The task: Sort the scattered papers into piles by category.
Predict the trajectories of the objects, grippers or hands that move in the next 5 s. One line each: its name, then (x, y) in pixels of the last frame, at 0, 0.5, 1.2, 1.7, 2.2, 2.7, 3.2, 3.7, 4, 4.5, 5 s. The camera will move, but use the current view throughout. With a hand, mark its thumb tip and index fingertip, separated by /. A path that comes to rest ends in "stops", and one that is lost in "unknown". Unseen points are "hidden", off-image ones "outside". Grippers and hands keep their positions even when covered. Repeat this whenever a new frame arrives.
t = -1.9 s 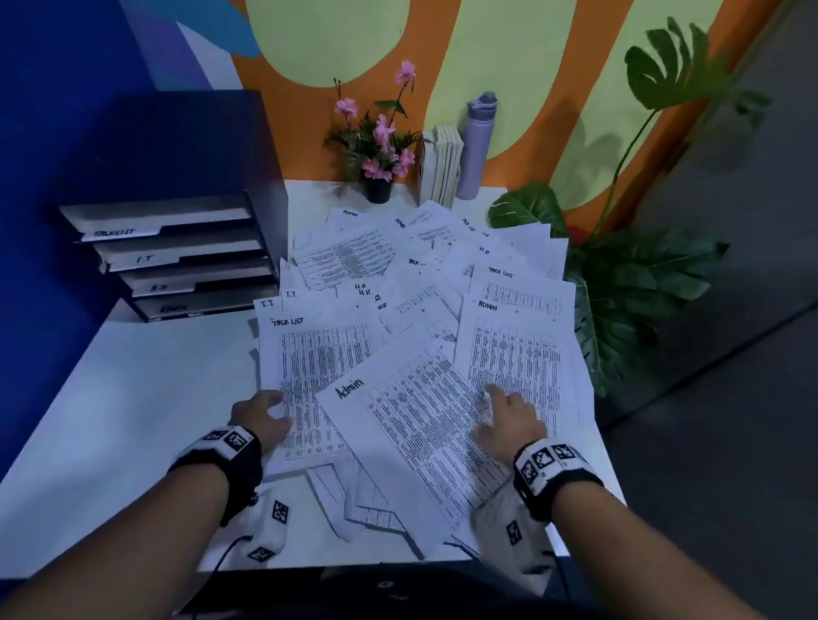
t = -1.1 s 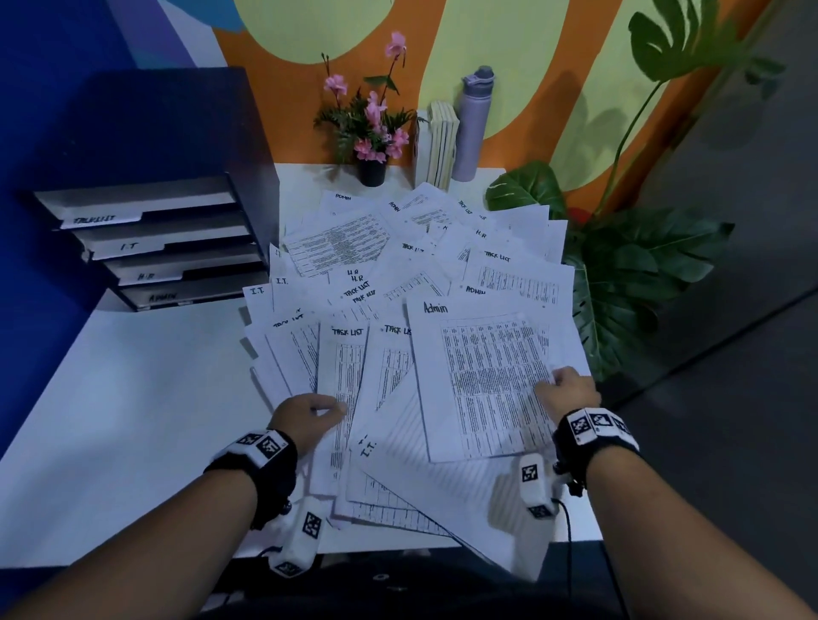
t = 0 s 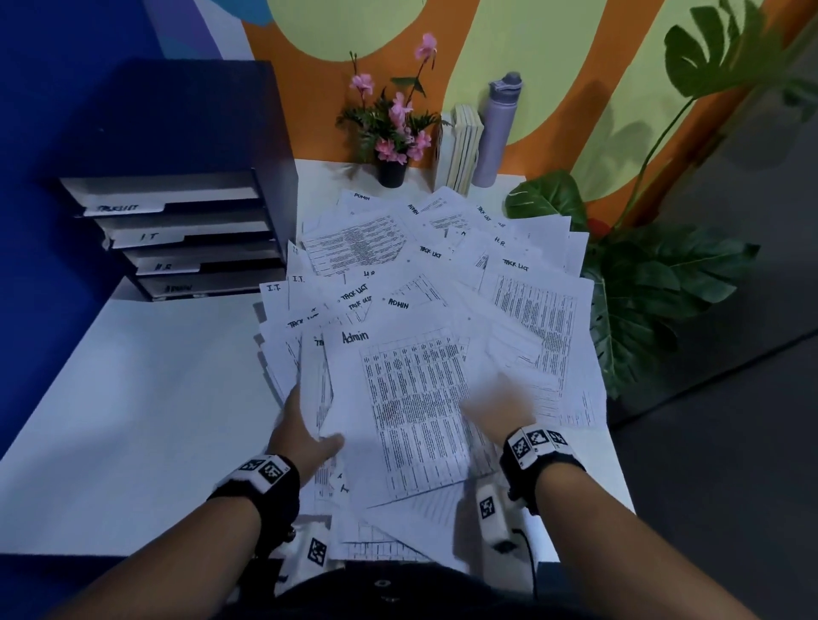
paper stack with Admin top sheet: (409, 407) (361, 394) (437, 345) (455, 274) (432, 457) (436, 372) (407, 389) (403, 334) (405, 302) (411, 310) (410, 331)
bunch of Task List sheets: (320, 396) (321, 411) (324, 432) (315, 421) (338, 385) (346, 406) (332, 390) (364, 216) (392, 168) (402, 227) (389, 256)
left hand: (341, 436)/(300, 382) (306, 427)/(282, 400) (301, 424)/(287, 408) (278, 404)/(268, 414) (322, 414)/(325, 435) (334, 404)/(332, 414) (337, 372)/(327, 385) (345, 360)/(298, 327) (333, 314)/(322, 300) (346, 343)/(322, 302) (351, 323)/(341, 290)
right hand: (460, 400)/(498, 376) (501, 383)/(501, 352) (479, 325)/(492, 337) (508, 264)/(516, 234) (459, 407)/(470, 388) (469, 329)/(482, 318) (447, 359)/(453, 355) (463, 314)/(457, 291) (475, 287)/(469, 265) (466, 326)/(474, 289) (451, 333)/(457, 294)

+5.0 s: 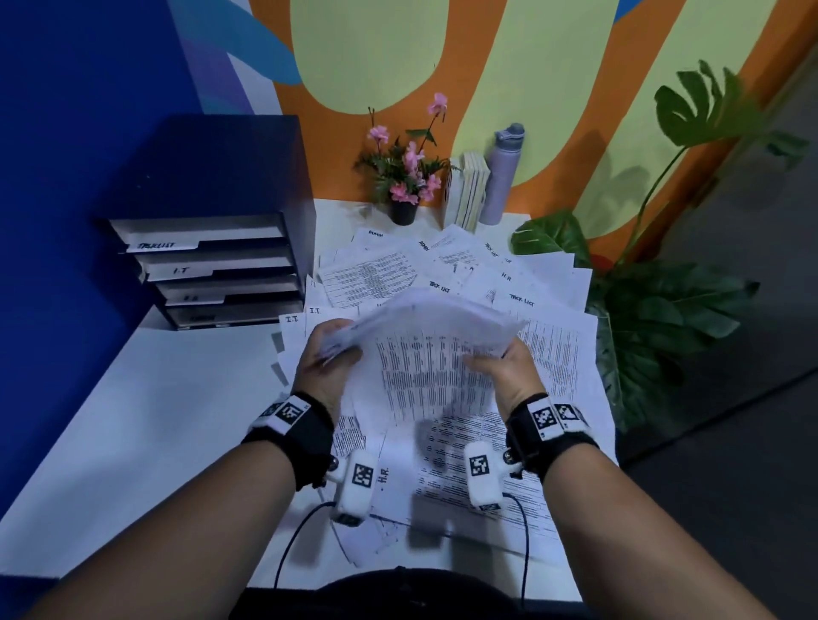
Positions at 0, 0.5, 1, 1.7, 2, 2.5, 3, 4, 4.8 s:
paper stack with Admin top sheet: (422, 362) (408, 361) (395, 364) (208, 422) (166, 444) (155, 452) stops
paper stack with H.R. top sheet: (460, 479) (460, 479) (460, 479) (460, 479) (460, 479) (451, 485) (485, 388) (471, 406) (470, 414)
bunch of Task List sheets: (403, 291) (392, 316) (381, 276) hidden hidden hidden hidden hidden hidden
left hand: (368, 353)/(358, 323) (352, 364)/(348, 341) (342, 374)/(327, 350) (119, 466)/(114, 448) (119, 458)/(91, 417) (323, 423)/(306, 423) (320, 436)/(312, 411) (319, 446)/(313, 433) (303, 447)/(282, 422)
right hand: (461, 365)/(466, 327) (453, 371)/(459, 326) (436, 388)/(446, 366) (397, 407)/(404, 400) (426, 405)/(431, 398) (523, 450)/(524, 419) (543, 386)/(551, 397) (529, 422)/(530, 428) (534, 431)/(533, 431)

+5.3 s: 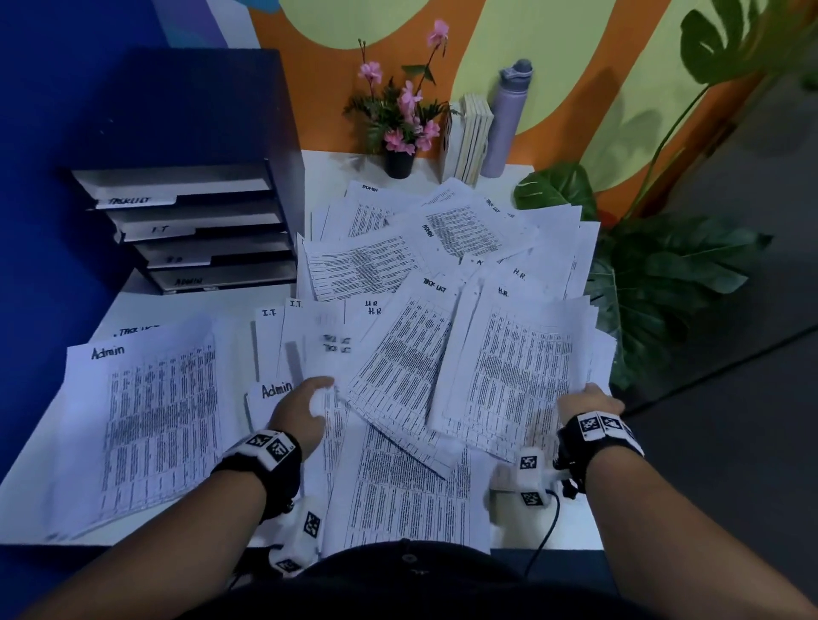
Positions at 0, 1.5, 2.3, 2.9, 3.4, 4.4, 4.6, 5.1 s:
paper stack with H.R. top sheet: (515, 371) (388, 368) (383, 324) (366, 323) (232, 362) (147, 420) stops
second paper stack with H.R. top sheet: hidden (544, 383) (544, 383) (544, 383) (544, 383) (526, 395) (522, 394) (490, 396)
bunch of Admin and I.T. sheets: (383, 492) (383, 492) (383, 492) (383, 492) (383, 492) (356, 484) (351, 479) (354, 476)
left hand: (315, 415)/(334, 380) (331, 373)/(316, 338) (315, 341)/(290, 281) (304, 324)/(297, 306) (149, 399)/(145, 369) (283, 417)/(280, 388) (281, 404)/(288, 369) (300, 387)/(296, 357)
right hand: (579, 404)/(586, 398) (443, 390)/(465, 366) (445, 333)/(464, 272) (428, 337)/(437, 325) (396, 362)/(393, 340) (562, 406)/(575, 382) (568, 417)/(589, 396) (539, 404)/(543, 387)

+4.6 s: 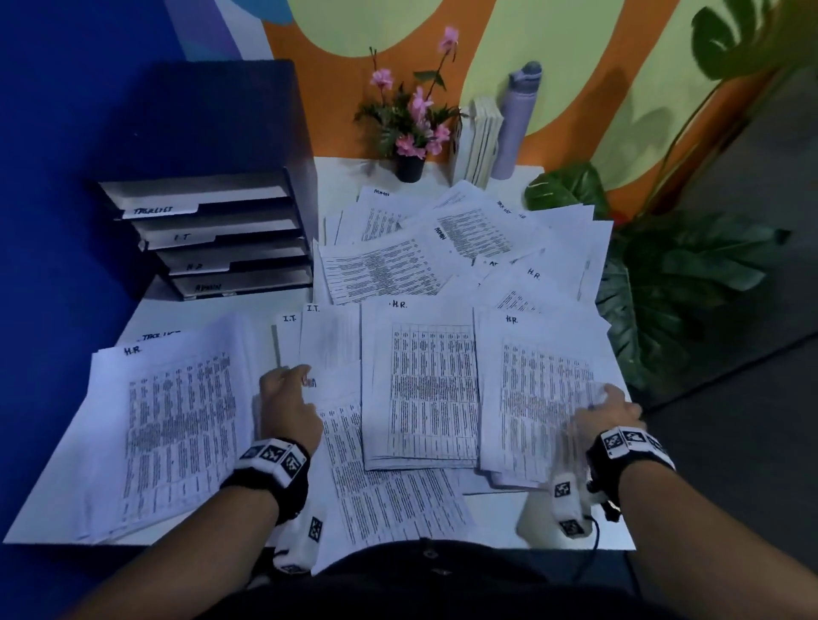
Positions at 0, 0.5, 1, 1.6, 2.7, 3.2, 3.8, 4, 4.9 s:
second paper stack with H.R. top sheet: (539, 394) (507, 396) (414, 395) (431, 444) (448, 440) (454, 422) (509, 323) (490, 297) (400, 379)
bunch of Admin and I.T. sheets: (371, 479) (374, 476) (391, 498) (335, 417) (348, 416) (326, 368) (370, 382) (392, 423) (346, 271)
left hand: (301, 406)/(307, 371) (319, 389)/(315, 359) (357, 382)/(333, 360) (307, 379)/(282, 375) (326, 402)/(315, 386) (265, 358)/(289, 330) (299, 353)/(283, 354) (314, 392)/(288, 390) (342, 369)/(331, 350)
right hand: (586, 417)/(607, 395) (556, 404)/(559, 387) (472, 402)/(475, 362) (481, 390)/(479, 388) (508, 397)/(510, 402) (515, 389)/(519, 397) (568, 302)/(568, 305) (566, 269)/(566, 250) (436, 372)/(463, 331)

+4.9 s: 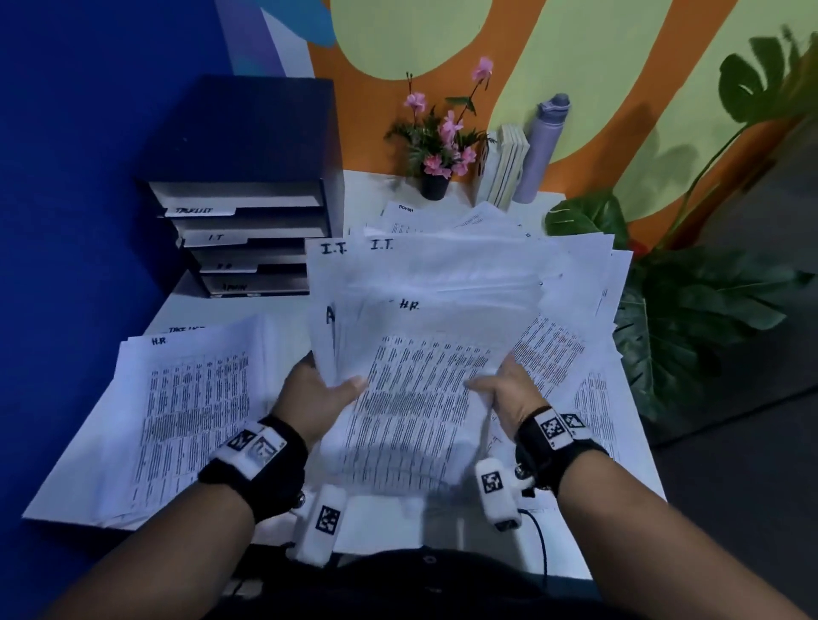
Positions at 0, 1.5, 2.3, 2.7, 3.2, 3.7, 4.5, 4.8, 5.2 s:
second paper stack with H.R. top sheet: (415, 390) (399, 341) (191, 415) (191, 401) stops
third paper stack with H.R. top sheet: (550, 348) (550, 348) (550, 348) (550, 348) (526, 342) (504, 344) (474, 412) (473, 412) (493, 390)
left hand: (362, 375)/(353, 356) (345, 370)/(344, 354) (160, 402)/(105, 365) (340, 335)/(303, 321) (366, 313)/(345, 309) (369, 337)/(359, 316) (318, 428)/(311, 356) (378, 422)/(363, 415) (345, 398)/(346, 380)
right hand: (452, 385)/(480, 348) (445, 337)/(456, 331) (432, 373)/(441, 359) (555, 388)/(568, 372) (577, 387)/(611, 364) (549, 389)/(544, 351) (545, 436)/(532, 383) (526, 418)/(544, 402) (543, 401)/(551, 404)

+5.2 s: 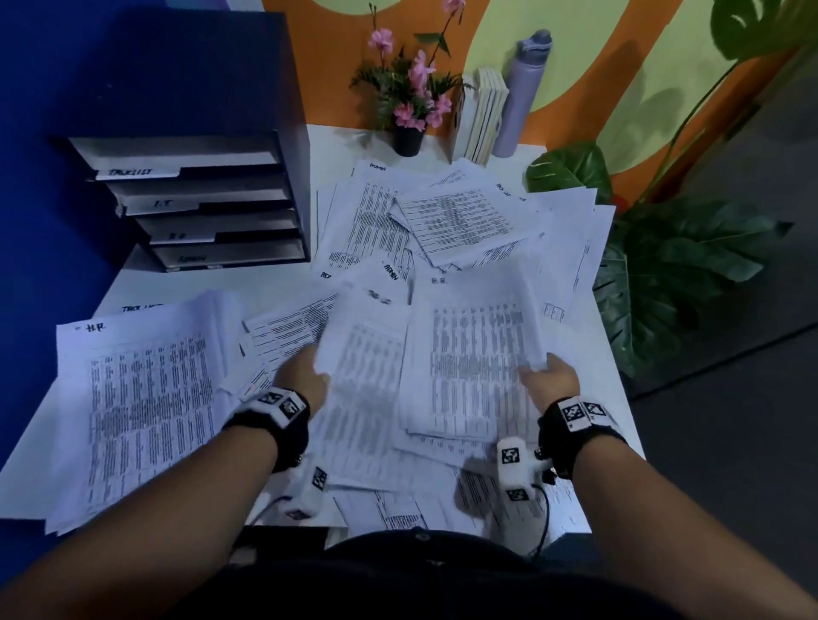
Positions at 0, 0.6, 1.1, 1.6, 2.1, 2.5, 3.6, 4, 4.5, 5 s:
third paper stack with H.R. top sheet: (473, 358) (454, 428) (440, 431) (482, 386) (460, 390) (509, 375) (404, 386) (379, 395) (371, 387) (360, 384)
second bunch of Task List sheets: (364, 390) (331, 364) (338, 364) (355, 357) (344, 352) (355, 368) (309, 372) hidden hidden hidden
left hand: (320, 372)/(320, 353) (286, 329)/(269, 328) (302, 335)/(285, 326) (307, 340)/(299, 351) (303, 346)/(289, 344) (310, 375)/(279, 325) (310, 386)/(292, 385) (313, 406)/(301, 395) (295, 412)/(287, 411) (306, 399)/(277, 388)
right hand: (524, 365)/(533, 367) (517, 413)/(528, 402) (501, 420)/(511, 418) (541, 391)/(563, 370) (521, 404)/(534, 382) (548, 402)/(584, 394) (455, 384)/(462, 386) (481, 406)/(477, 393) (493, 383)/(505, 393) (527, 372)/(525, 375)

